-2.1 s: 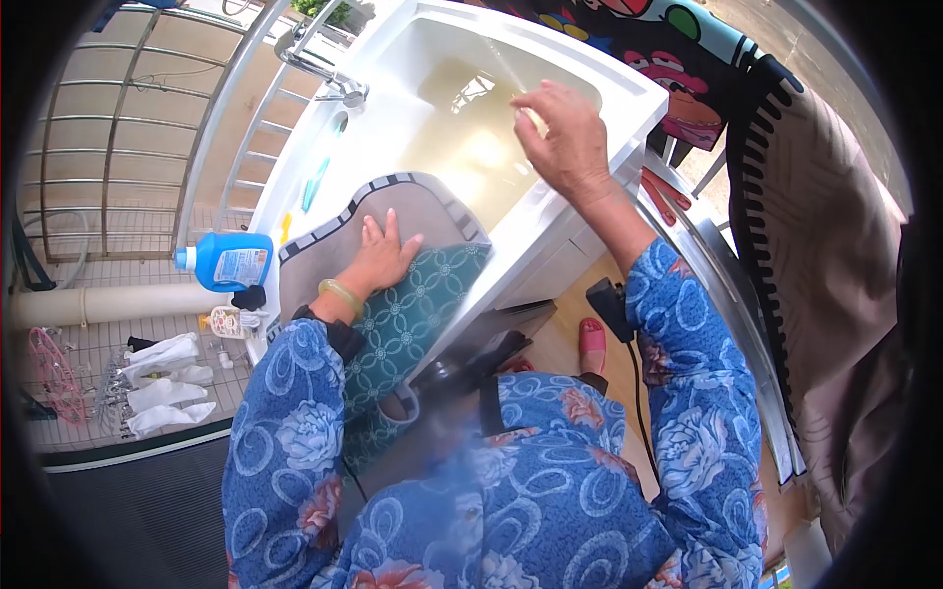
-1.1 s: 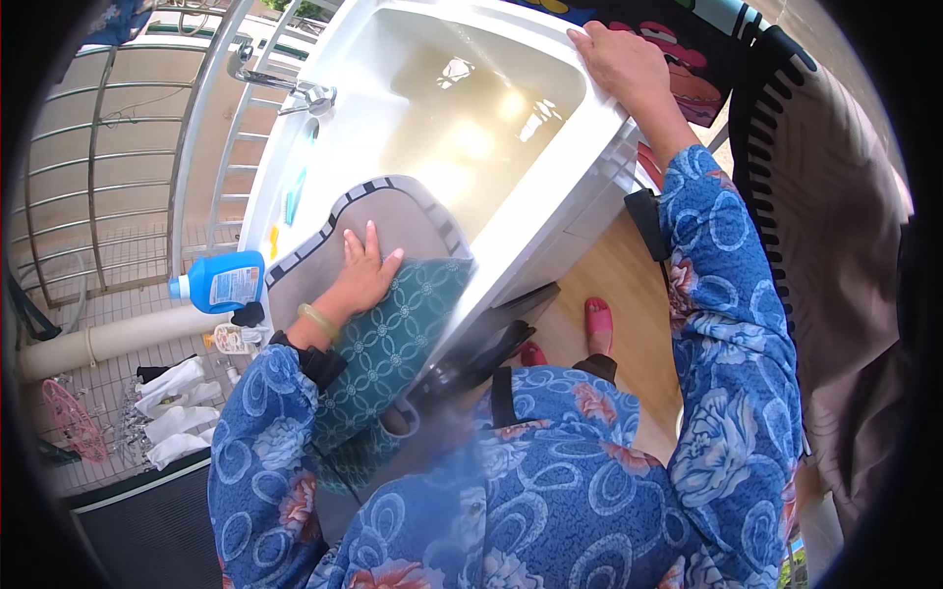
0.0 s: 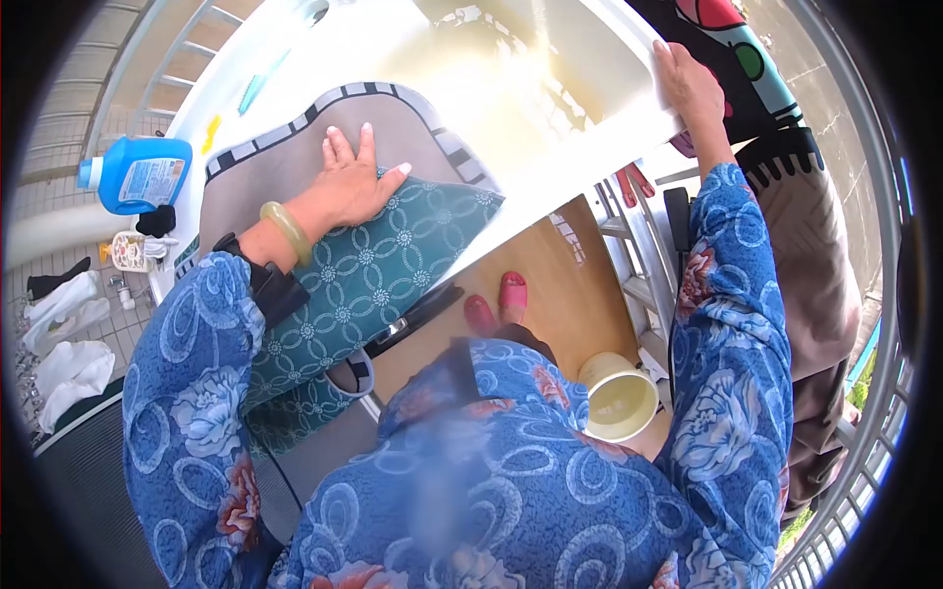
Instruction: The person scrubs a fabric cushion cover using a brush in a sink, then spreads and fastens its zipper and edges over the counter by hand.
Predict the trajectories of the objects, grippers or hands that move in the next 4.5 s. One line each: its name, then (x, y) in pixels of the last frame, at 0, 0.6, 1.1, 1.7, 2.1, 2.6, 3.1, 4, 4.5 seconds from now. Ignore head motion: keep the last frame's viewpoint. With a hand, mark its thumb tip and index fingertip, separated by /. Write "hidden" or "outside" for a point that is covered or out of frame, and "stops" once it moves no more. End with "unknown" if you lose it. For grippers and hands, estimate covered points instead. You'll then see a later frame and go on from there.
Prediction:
grey fabric cushion cover with striped border and green patterned back: (336, 228) (340, 234) (318, 231) (294, 239) (279, 237) (301, 226) (313, 229) stops
left hand: (406, 168)/(358, 129) (407, 169)/(364, 128) (367, 186)/(332, 144) (350, 198)/(321, 153) (339, 198)/(317, 152) (319, 148)/(309, 125) (306, 114)/(284, 109) (313, 132)/(292, 107) (313, 132)/(301, 113)
right hand: (661, 47)/(669, 53) (658, 43)/(677, 53) (620, 49)/(651, 70) (603, 46)/(618, 32) (592, 38)/(608, 27) (602, 38)/(617, 29) stops

